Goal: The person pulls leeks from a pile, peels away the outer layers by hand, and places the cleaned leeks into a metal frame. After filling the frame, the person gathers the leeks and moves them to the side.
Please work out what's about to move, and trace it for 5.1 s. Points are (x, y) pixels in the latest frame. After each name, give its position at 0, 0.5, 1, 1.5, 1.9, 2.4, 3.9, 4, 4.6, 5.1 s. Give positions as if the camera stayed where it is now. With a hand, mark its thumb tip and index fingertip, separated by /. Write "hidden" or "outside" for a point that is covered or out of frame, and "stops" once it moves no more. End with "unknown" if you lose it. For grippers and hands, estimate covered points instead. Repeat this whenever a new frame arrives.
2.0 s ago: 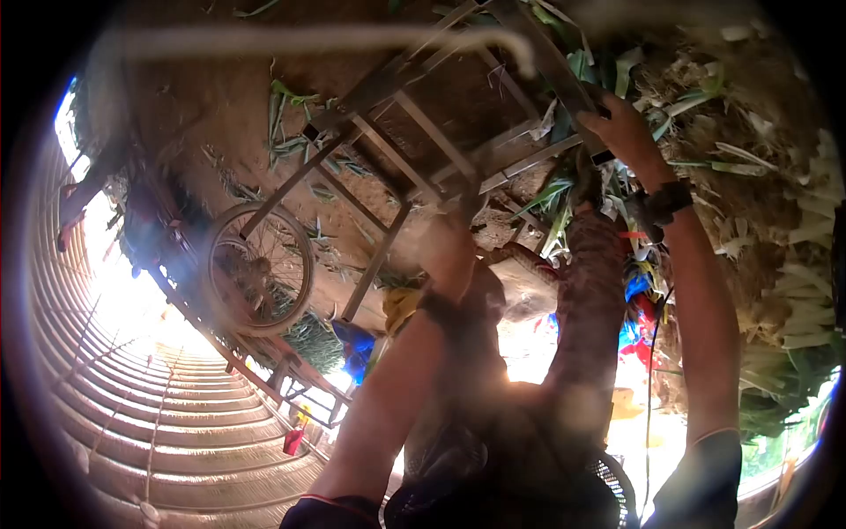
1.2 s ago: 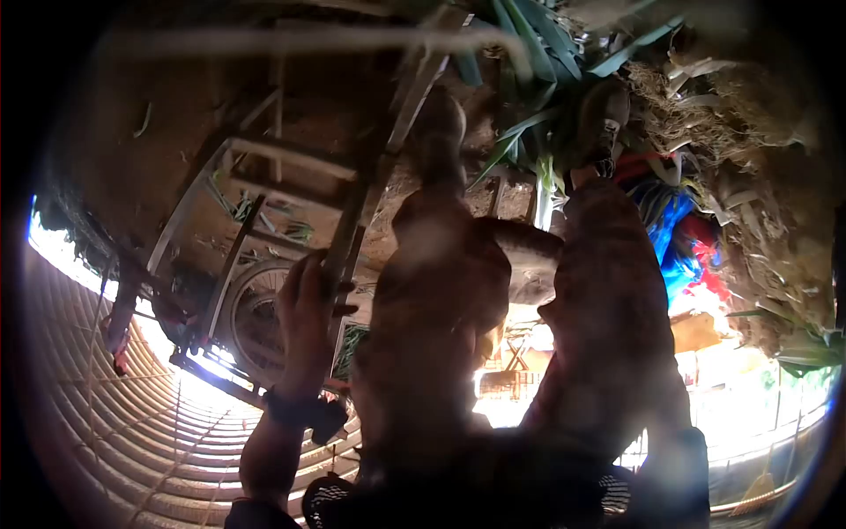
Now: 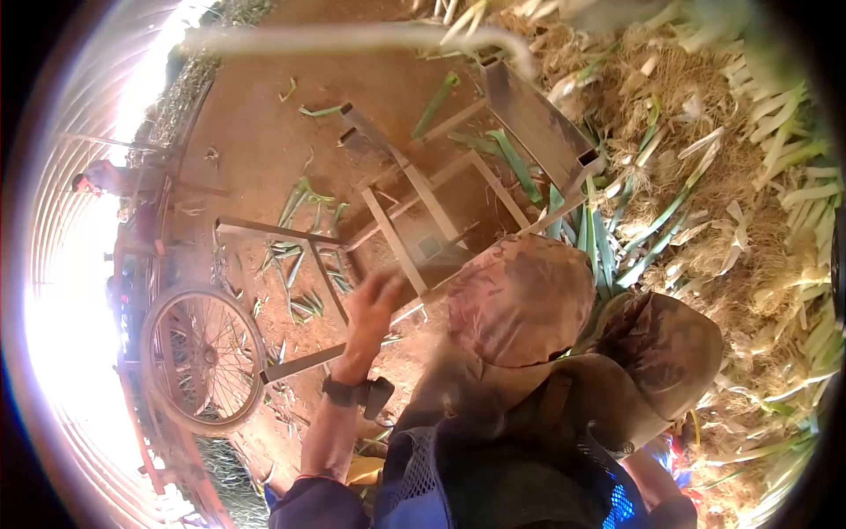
metal frame rack: (423, 218) (402, 198) (415, 183) stops
bunch of three leeks: hidden hidden hidden (716, 28) (716, 28) (716, 28) (718, 26) (716, 24) (753, 40) (719, 16)
left hand: (396, 275)/(398, 269) (357, 332)/(342, 316) (364, 304)/(370, 276) (750, 262)/(767, 191) (738, 224)/(734, 213) (730, 210)/(725, 200) (693, 155)/(688, 140) (692, 155)/(688, 140) (694, 159)/(693, 137) (697, 176)/(697, 154)
right hand: (584, 427)/(580, 423) (578, 430)/(574, 424) (569, 423)/(567, 415) (665, 376)/(672, 360) (676, 314)/(677, 319) (697, 303)/(702, 307) (683, 40)/(705, 26) (684, 42)/(710, 31) (773, 74)/(768, 72) (697, 15)/(697, 28)

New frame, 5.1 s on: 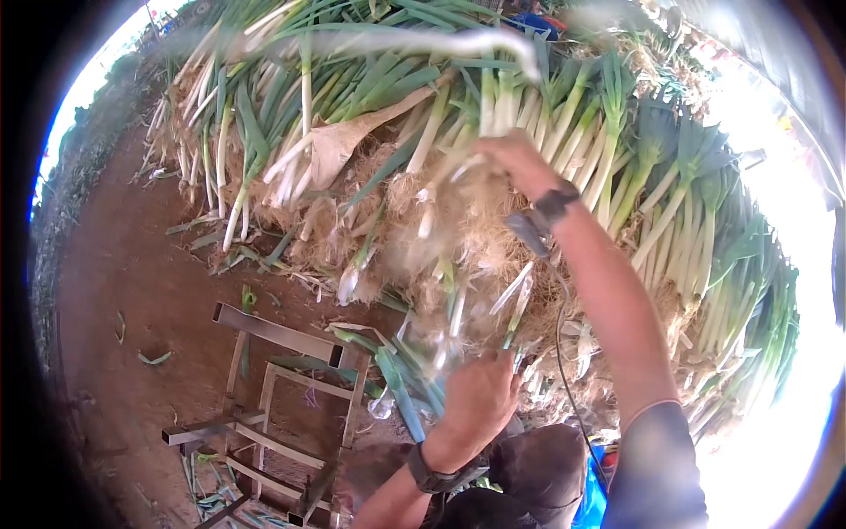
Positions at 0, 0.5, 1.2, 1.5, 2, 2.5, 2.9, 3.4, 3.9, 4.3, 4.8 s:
bunch of three leeks: (502, 108) (488, 122) (614, 252) (584, 489) (607, 500) (573, 478) (578, 475) (563, 460) outside outside (549, 507)
left hand: (515, 374)/(509, 351) (507, 381)/(497, 366) (519, 374)/(517, 341) (587, 466)/(634, 454) (602, 525)/(612, 497) (568, 510)/(577, 468) (576, 483)/(553, 451) (556, 491)/(559, 456) outside/(564, 524) outside outside/(570, 489)
right hand: (472, 135)/(473, 151) (454, 178)/(487, 152) (641, 360)/(640, 331) outside unknown

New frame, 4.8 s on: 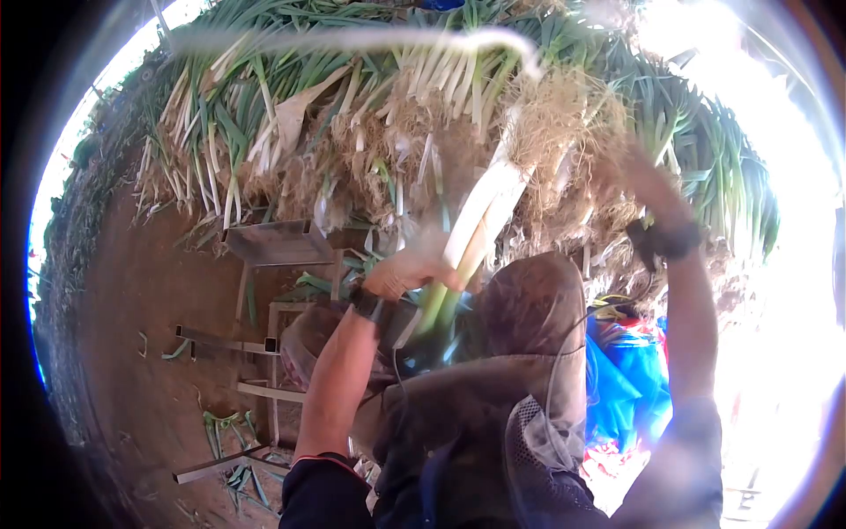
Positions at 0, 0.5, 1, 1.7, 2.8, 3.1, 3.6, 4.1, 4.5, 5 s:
bunch of three leeks: (463, 251) (464, 246) (522, 194) (507, 187) (366, 195) (393, 207) (411, 203) (381, 202) (364, 211) (359, 217)
long green leek leaf: hidden hidden hidden hidden (449, 275) (483, 334) (577, 247) hidden hidden hidden
left hand: (460, 282)/(485, 243) (463, 274)/(478, 240) (536, 239)/(506, 182) (456, 189)/(458, 153) (399, 179)/(386, 151) (427, 196)/(424, 177) (435, 204)/(426, 190) (401, 194)/(391, 185) (383, 203)/(376, 194) (380, 210)/(371, 201)
right hand: (593, 132)/(594, 125) (691, 122)/(656, 119) (498, 184)/(498, 161) (576, 52)/(509, 20) (445, 279)/(456, 262) (465, 264)/(454, 269) (668, 160)/(642, 148) (428, 284)/(446, 256) (439, 282)/(450, 268) (421, 267)/(435, 275)

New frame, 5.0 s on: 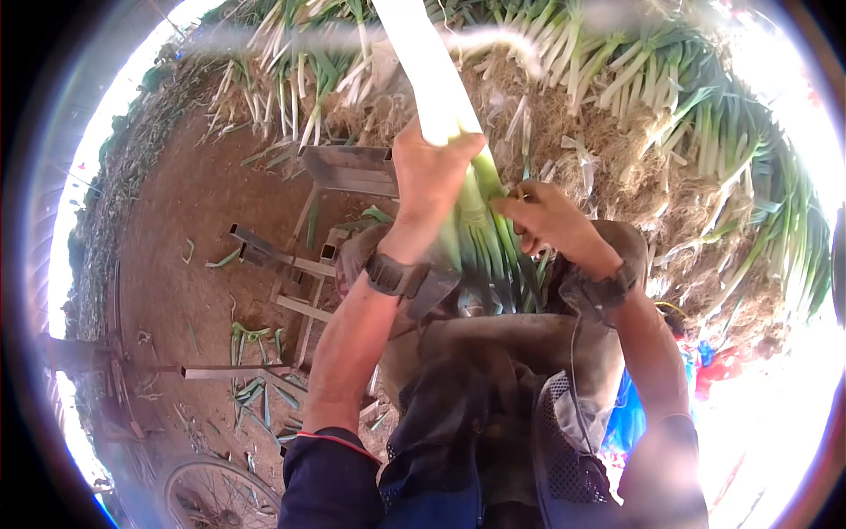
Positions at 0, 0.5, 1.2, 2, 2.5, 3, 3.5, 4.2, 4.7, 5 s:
bunch of three leeks: (456, 135) (462, 146) (475, 163) (542, 121) (389, 71) (92, 256) (297, 291) (308, 283) (301, 271) (302, 260)
left hand: (478, 132)/(471, 124) (486, 142)/(477, 133) (506, 175)/(504, 142) (564, 156)/(541, 77) (433, 74)/(377, 19) (116, 267)/(95, 224) (300, 290)/(290, 270) (333, 258)/(310, 241) (322, 257)/(310, 235) (326, 243)/(316, 221)
right hand: (504, 200)/(514, 215) (501, 202)/(506, 214) (536, 115)/(543, 86) (512, 48)/(500, 46) outside (461, 77)/(439, 70) (486, 115)/(478, 119) (462, 162)/(457, 146) (471, 172)/(466, 152) (460, 174)/(459, 159)

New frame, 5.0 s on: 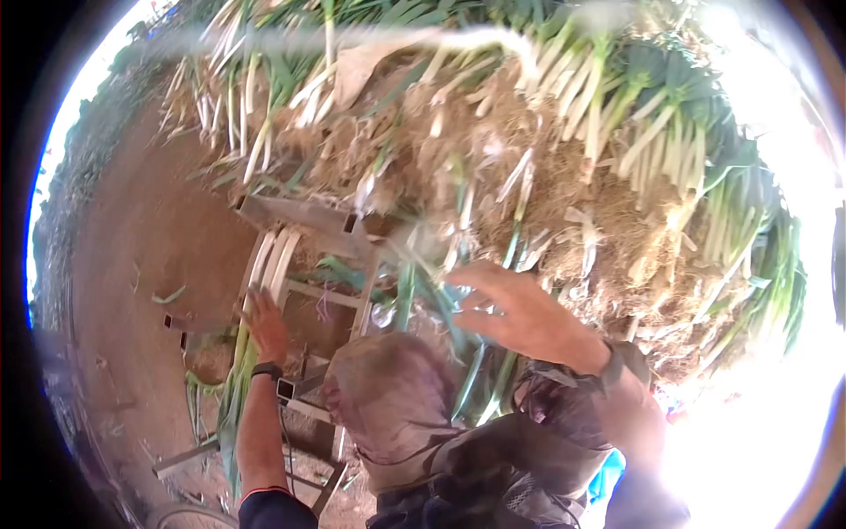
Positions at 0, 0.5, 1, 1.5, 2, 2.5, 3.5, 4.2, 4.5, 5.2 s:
bunch of three leeks: (251, 324) (260, 331) (253, 341) stops
bunch of two leeks: hidden (650, 126) (650, 126) (650, 126) (650, 126) (650, 126) (655, 126) (637, 123) (638, 129) (708, 140)
left hand: (277, 308)/(264, 284) (259, 332)/(250, 304) (407, 510)/(419, 473) (517, 371)/(526, 344) (230, 426)/(226, 406) (321, 511)/(323, 491) (578, 290)/(581, 281) (550, 287)/(553, 272) (556, 290)/(558, 279) (557, 274)/(553, 280)
right hand: (460, 318)/(454, 276) (461, 299)/(457, 264) (475, 218)/(468, 194) (594, 194)/(589, 192) (602, 210)/(596, 200) (573, 213)/(568, 203) (615, 156)/(619, 156) (587, 143)/(584, 147) (598, 151)/(588, 148) (727, 179)/(703, 164)

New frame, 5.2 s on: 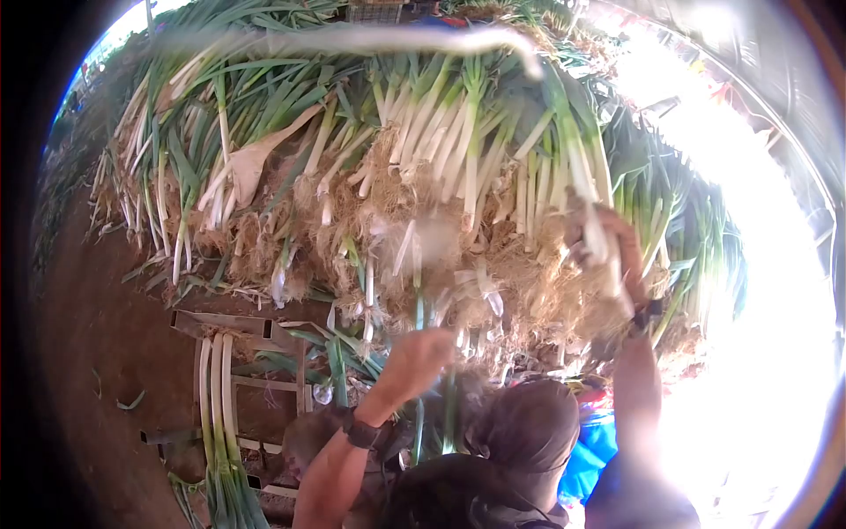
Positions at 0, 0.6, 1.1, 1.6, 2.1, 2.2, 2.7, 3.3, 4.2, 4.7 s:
bunch of two leeks: (582, 172) (611, 185) (590, 195) (530, 210) (616, 205) (599, 210) outside outside outside (437, 517)
left hand: (448, 343)/(448, 347) (440, 302)/(439, 294) (479, 207)/(461, 196) (503, 260)/(484, 250) (438, 302)/(439, 286) (427, 319)/(426, 304) (465, 406)/(424, 345) outside/(346, 488) (412, 525)/(452, 480) outside/(457, 490)
right hand: (600, 215)/(572, 206) (602, 239)/(577, 213) (574, 245)/(537, 234) (506, 257)/(488, 266) (618, 229)/(591, 225) (584, 234)/(543, 214) outside/(342, 509) outside (470, 479)/(436, 452) (454, 379)/(451, 316)

